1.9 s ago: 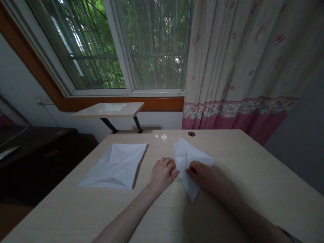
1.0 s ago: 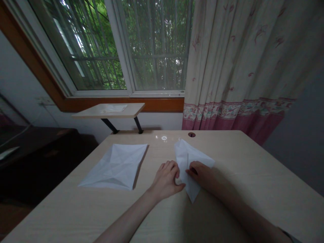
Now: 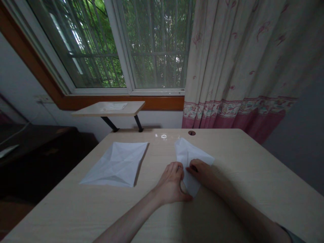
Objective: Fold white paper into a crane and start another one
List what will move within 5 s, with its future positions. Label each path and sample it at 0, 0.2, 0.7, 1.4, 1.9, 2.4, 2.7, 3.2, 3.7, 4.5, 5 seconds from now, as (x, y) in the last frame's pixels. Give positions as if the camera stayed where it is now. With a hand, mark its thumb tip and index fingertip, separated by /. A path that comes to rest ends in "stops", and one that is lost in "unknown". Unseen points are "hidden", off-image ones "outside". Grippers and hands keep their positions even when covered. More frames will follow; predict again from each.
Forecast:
folded white origami paper: (192, 163) (192, 163) (192, 163) (191, 163) (191, 163) (191, 163) (189, 163) (186, 162) (186, 162) (183, 157) (183, 156)
left hand: (190, 201)/(184, 180) (191, 203)/(184, 180) (182, 177)/(180, 171) (177, 171)/(179, 170) (179, 171)/(179, 170) (178, 171)/(180, 169) (177, 171)/(182, 167) (185, 178)/(185, 175) (186, 181)/(187, 178) (182, 172)/(180, 165) (186, 181)/(182, 165)
right hand: (189, 168)/(193, 172) (190, 168)/(193, 172) (190, 168)/(193, 172) (189, 168)/(193, 172) (190, 168)/(192, 170) (191, 166)/(190, 169) (194, 163)/(190, 162) stops

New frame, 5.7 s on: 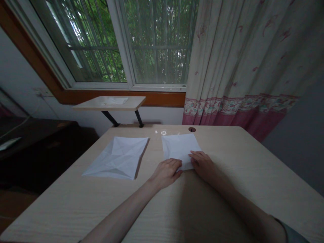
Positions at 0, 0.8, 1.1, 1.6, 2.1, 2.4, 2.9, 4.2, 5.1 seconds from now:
left hand: (181, 171)/(182, 166) (177, 163)/(178, 161) (175, 162)/(176, 160) (177, 165)/(180, 159) (176, 163)/(178, 161) (174, 160)/(175, 160) (176, 160)/(176, 160) (180, 171)/(183, 161) (181, 169)/(182, 167)
right hand: (193, 159)/(188, 156) (191, 159)/(188, 157) (189, 164)/(187, 158) (195, 165)/(186, 161) (195, 163)/(189, 157) (194, 156)/(193, 151) (196, 152)/(200, 146) (189, 157)/(199, 141) (190, 158)/(196, 143)

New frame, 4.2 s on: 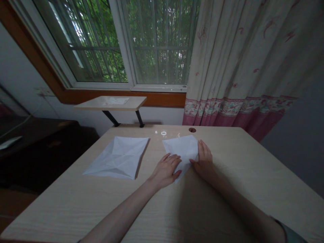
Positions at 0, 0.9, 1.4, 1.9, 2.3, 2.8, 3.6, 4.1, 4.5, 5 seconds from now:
right hand: (190, 157)/(199, 142) (190, 158)/(197, 143) (191, 158)/(196, 144) (190, 157)/(194, 145) (194, 156)/(195, 157) (194, 157)/(196, 161) (193, 161)/(195, 164) (192, 166)/(193, 169) (192, 173)/(193, 173) (193, 180)/(193, 180)

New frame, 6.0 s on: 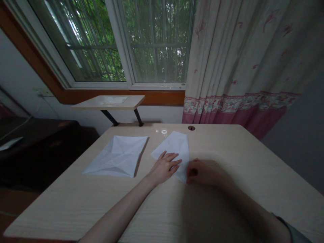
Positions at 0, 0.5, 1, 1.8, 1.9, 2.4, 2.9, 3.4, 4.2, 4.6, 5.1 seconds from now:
left hand: (178, 167)/(183, 162) (177, 166)/(183, 162) (177, 166)/(183, 162) (182, 172)/(186, 167) (182, 172)/(186, 168) (183, 170)/(182, 166) (184, 174)/(185, 169) (182, 172)/(182, 170) (179, 163)/(179, 162) (172, 155)/(173, 151) (174, 160)/(179, 159)
right hand: (188, 181)/(190, 179) (192, 158)/(193, 164) (192, 158)/(192, 164) (192, 158)/(193, 165) (192, 157)/(193, 163) (192, 157)/(187, 153) (192, 158)/(186, 155) (194, 164)/(188, 162) (191, 161)/(188, 162) (191, 159)/(191, 163) (191, 158)/(187, 156)

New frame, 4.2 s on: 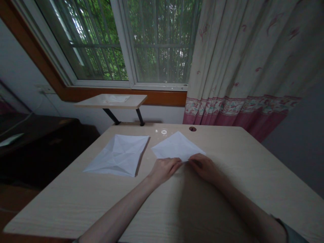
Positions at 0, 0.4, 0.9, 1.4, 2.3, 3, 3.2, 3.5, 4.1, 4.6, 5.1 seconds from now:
folded white origami paper: (179, 149) (177, 149) (177, 149) (177, 149) (178, 149) (182, 149) (182, 149) (183, 149) (190, 154) stops
left hand: (180, 164)/(180, 163) (173, 155)/(174, 151) (175, 161)/(180, 159) (177, 164)/(182, 163) (177, 168)/(183, 164) (176, 168)/(184, 164) (177, 168)/(184, 164) (177, 168)/(184, 164) (177, 169)/(184, 165) (181, 173)/(187, 169) (179, 167)/(180, 168)
right hand: (191, 162)/(189, 162) (192, 160)/(192, 163) (192, 159)/(187, 157) (191, 161)/(186, 159) (194, 162)/(186, 159) (193, 163)/(189, 162) (193, 162)/(186, 156) (192, 164)/(186, 157) (191, 164)/(192, 165) stops

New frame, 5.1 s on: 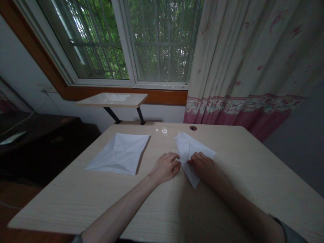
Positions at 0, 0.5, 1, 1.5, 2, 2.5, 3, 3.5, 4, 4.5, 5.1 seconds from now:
left hand: (179, 166)/(180, 167) (178, 162)/(179, 162) (178, 161)/(176, 161) (178, 161)/(176, 161) (180, 167)/(177, 165) (183, 175)/(178, 172) (184, 182)/(180, 176) (185, 188)/(179, 177) (186, 192)/(179, 178) (186, 188)/(178, 177) (180, 165)/(180, 164)

